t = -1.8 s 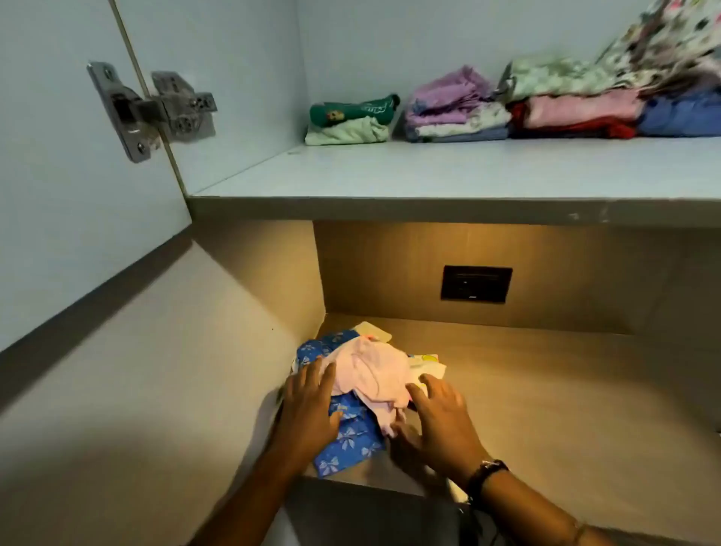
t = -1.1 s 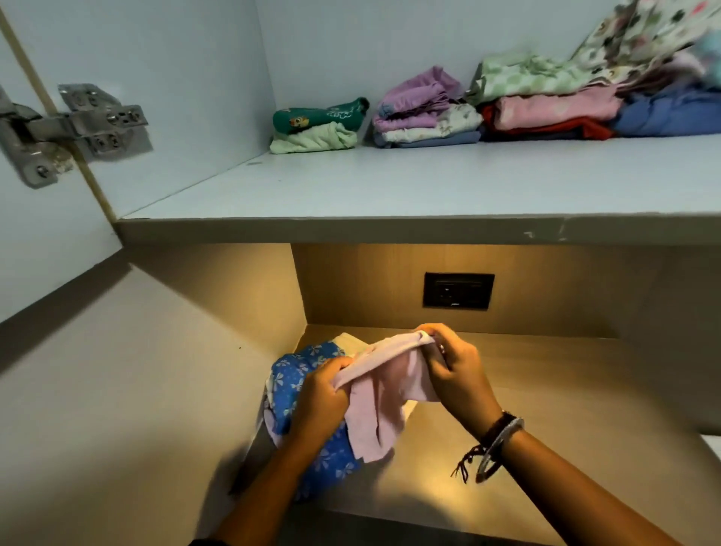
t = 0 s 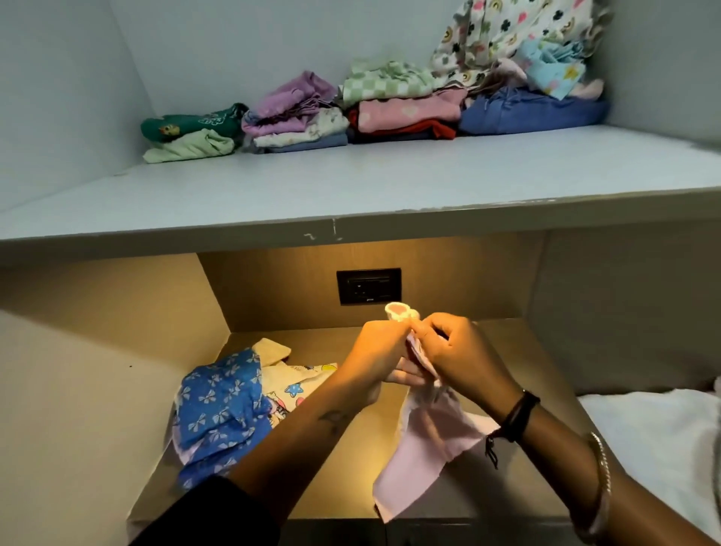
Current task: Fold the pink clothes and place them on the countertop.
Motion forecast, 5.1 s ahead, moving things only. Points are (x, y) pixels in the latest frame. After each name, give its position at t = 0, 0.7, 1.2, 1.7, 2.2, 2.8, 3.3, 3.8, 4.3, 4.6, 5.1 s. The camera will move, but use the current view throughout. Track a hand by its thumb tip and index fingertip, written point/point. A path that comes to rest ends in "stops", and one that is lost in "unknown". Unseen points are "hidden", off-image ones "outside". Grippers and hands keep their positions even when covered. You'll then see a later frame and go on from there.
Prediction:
light pink garment with floral print: (426, 433) (420, 373) (422, 342) (428, 451) (420, 442) (417, 429) (419, 432) (426, 454) (423, 446) (428, 444) (428, 464)
left hand: (411, 330)/(426, 347) (384, 316)/(374, 318) (402, 367)/(400, 352) (414, 543)/(412, 529) (404, 504)/(398, 504) (397, 434)/(374, 403) (404, 513)/(414, 454) (400, 457)/(399, 455) (403, 442)/(396, 406) (412, 507)/(421, 452) (407, 420)/(410, 420)
right hand: (412, 319)/(418, 345) (453, 295)/(431, 297) (474, 339)/(452, 341) (466, 528)/(462, 511) (463, 468)/(460, 462) (450, 439)/(463, 420) (458, 511)/(447, 481) (465, 461)/(456, 461) (445, 475)/(444, 437) (435, 532)/(429, 480) (446, 455)/(433, 449)

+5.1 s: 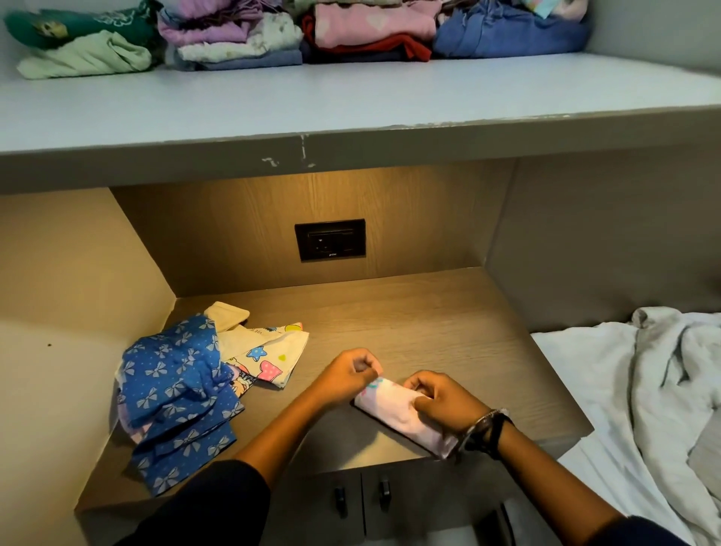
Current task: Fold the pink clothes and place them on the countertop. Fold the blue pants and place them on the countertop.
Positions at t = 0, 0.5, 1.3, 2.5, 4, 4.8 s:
light pink garment with floral print: (403, 414) (416, 405) (515, 369) (521, 370) stops
blue bow-print pants: (178, 397) (178, 397) (178, 397) (178, 397) (177, 419) (212, 447)
left hand: (378, 373)/(382, 373) (412, 395)/(404, 402) (504, 368)/(485, 348) (191, 404)/(187, 355) (136, 348)/(131, 312) (156, 337)/(109, 363)
right hand: (418, 403)/(406, 398) (413, 386)/(420, 403) (520, 365)/(530, 359) (287, 403)/(289, 370) (160, 326)/(157, 326) (329, 284)/(333, 296)

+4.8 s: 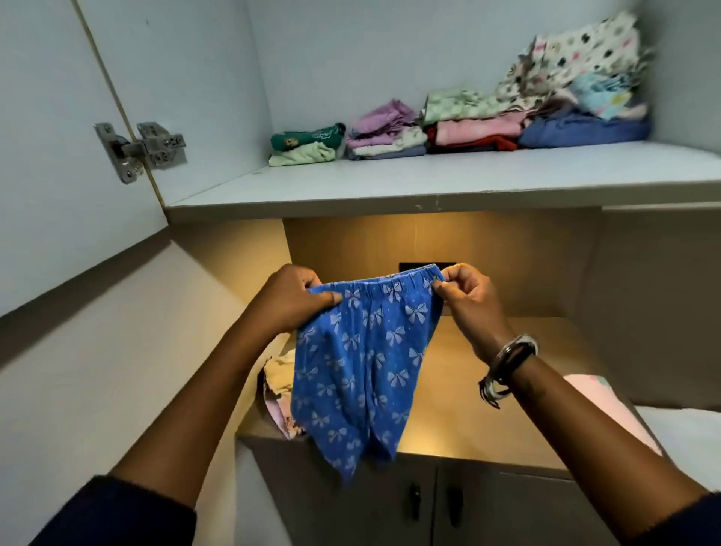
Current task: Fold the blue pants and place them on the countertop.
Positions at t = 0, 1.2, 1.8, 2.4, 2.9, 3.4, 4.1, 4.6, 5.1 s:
blue bow-print pants: (363, 360) (419, 382) (391, 324) (427, 383) (475, 374) (476, 377) (484, 385) (485, 399) (485, 392)
left hand: (341, 296)/(320, 303) (411, 265)/(421, 263) (345, 256)/(360, 258) (354, 371)/(354, 379) (463, 346)/(457, 344) (444, 372)/(417, 359) (455, 395)/(440, 408) (450, 465)/(466, 432) (465, 386)/(469, 384)
right hand: (437, 282)/(439, 287) (432, 391)/(411, 361) (456, 396)/(449, 379) (503, 376)/(493, 354) (496, 380)/(490, 369) (484, 396)/(482, 390) (486, 393)/(502, 401) (513, 472)/(488, 439) (512, 394)/(507, 402)

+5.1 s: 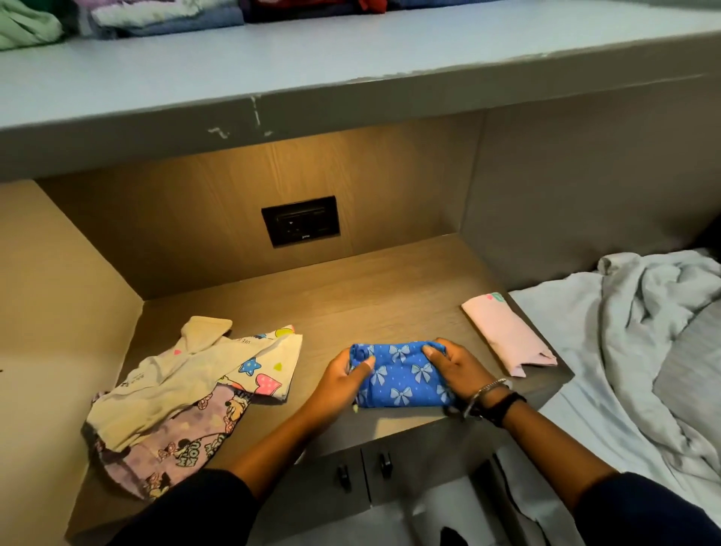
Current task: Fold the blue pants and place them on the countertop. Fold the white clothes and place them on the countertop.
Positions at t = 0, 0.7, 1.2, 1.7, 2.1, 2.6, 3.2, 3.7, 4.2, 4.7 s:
blue bow-print pants: (400, 375) (396, 356) (420, 355) (518, 313) (496, 317) (494, 323) stops
white garment with colorful cartoon print: (197, 374) (197, 374) (197, 374) (197, 374) (197, 374) (197, 374) (265, 304) (319, 283) (353, 372) (355, 359)
left hand: (373, 358)/(377, 353) (359, 333)/(329, 329) (408, 355)/(410, 360) (507, 323)/(487, 304) (474, 321)/(459, 311) (169, 427)/(159, 378) (157, 305)/(157, 310) (233, 300)/(241, 295) (286, 409)/(278, 423) (270, 319)/(265, 335)
right hand: (423, 347)/(419, 355) (391, 362)/(395, 327) (414, 355)/(420, 358) (508, 324)/(527, 307) (497, 336)/(501, 328) (274, 357)/(268, 332) (314, 235)/(311, 244) (404, 245)/(402, 254) (432, 358)/(439, 372) (398, 292)/(406, 284)

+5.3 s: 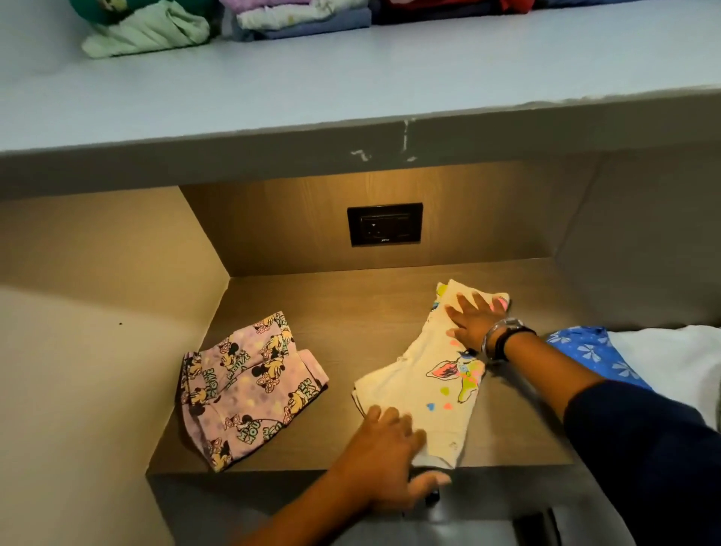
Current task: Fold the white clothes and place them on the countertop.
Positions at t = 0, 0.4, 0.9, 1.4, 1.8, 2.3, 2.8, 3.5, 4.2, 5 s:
white garment with colorful cartoon print: (434, 374) (449, 372) (451, 394) (446, 378) (443, 358) (438, 369) (427, 377) (423, 405) (565, 348) (566, 381)
left hand: (444, 474)/(420, 435) (400, 488)/(429, 420) (420, 472)/(425, 457) (425, 333)/(415, 337) (446, 402)/(452, 350) (439, 440)/(435, 395) (404, 368)/(400, 363) (404, 404)/(375, 411) (543, 336)/(554, 328) (434, 365)/(439, 352)
right hand: (449, 330)/(448, 305) (432, 424)/(434, 393) (483, 467)/(467, 456) (464, 344)/(476, 357) (453, 357)/(455, 328) (469, 406)/(467, 402) (449, 365)/(455, 363) (426, 397)/(433, 360) (551, 339)/(557, 335) (553, 351)/(552, 331)

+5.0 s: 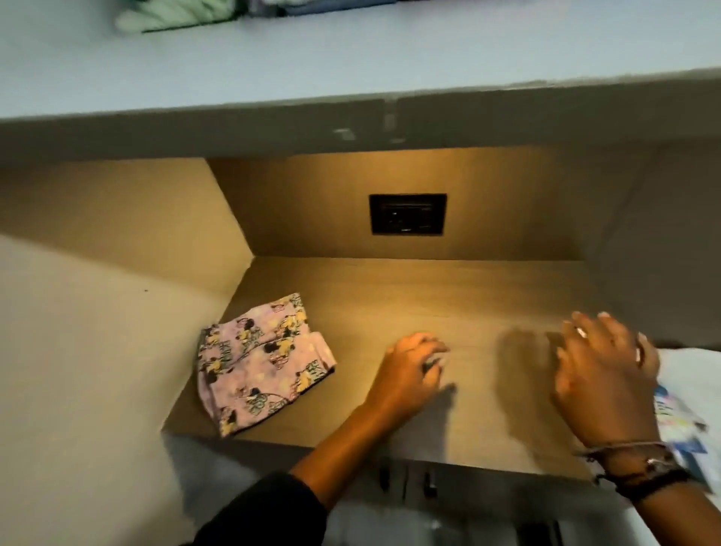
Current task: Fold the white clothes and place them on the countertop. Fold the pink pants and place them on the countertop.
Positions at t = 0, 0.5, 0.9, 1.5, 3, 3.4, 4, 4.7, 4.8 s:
pink Minnie Mouse pants: (261, 362) (231, 363) (226, 364) (356, 261) (385, 382) (341, 372) (354, 406) (666, 392) (664, 392)
left hand: (439, 361)/(446, 348) (213, 449)/(230, 415) (230, 385)/(231, 379) (309, 264)/(306, 248) (354, 392)/(330, 387) (353, 396)/(347, 382) (358, 393)/(343, 390) (618, 373)/(622, 370) (624, 377)/(609, 366)
right hand: (567, 359)/(569, 338) (298, 396)/(294, 391) (310, 340)/(314, 339) (429, 217)/(424, 218) (431, 378)/(440, 375) (368, 394)/(371, 385) (367, 398)/(399, 371) (638, 363)/(635, 357) (634, 365)/(635, 364)

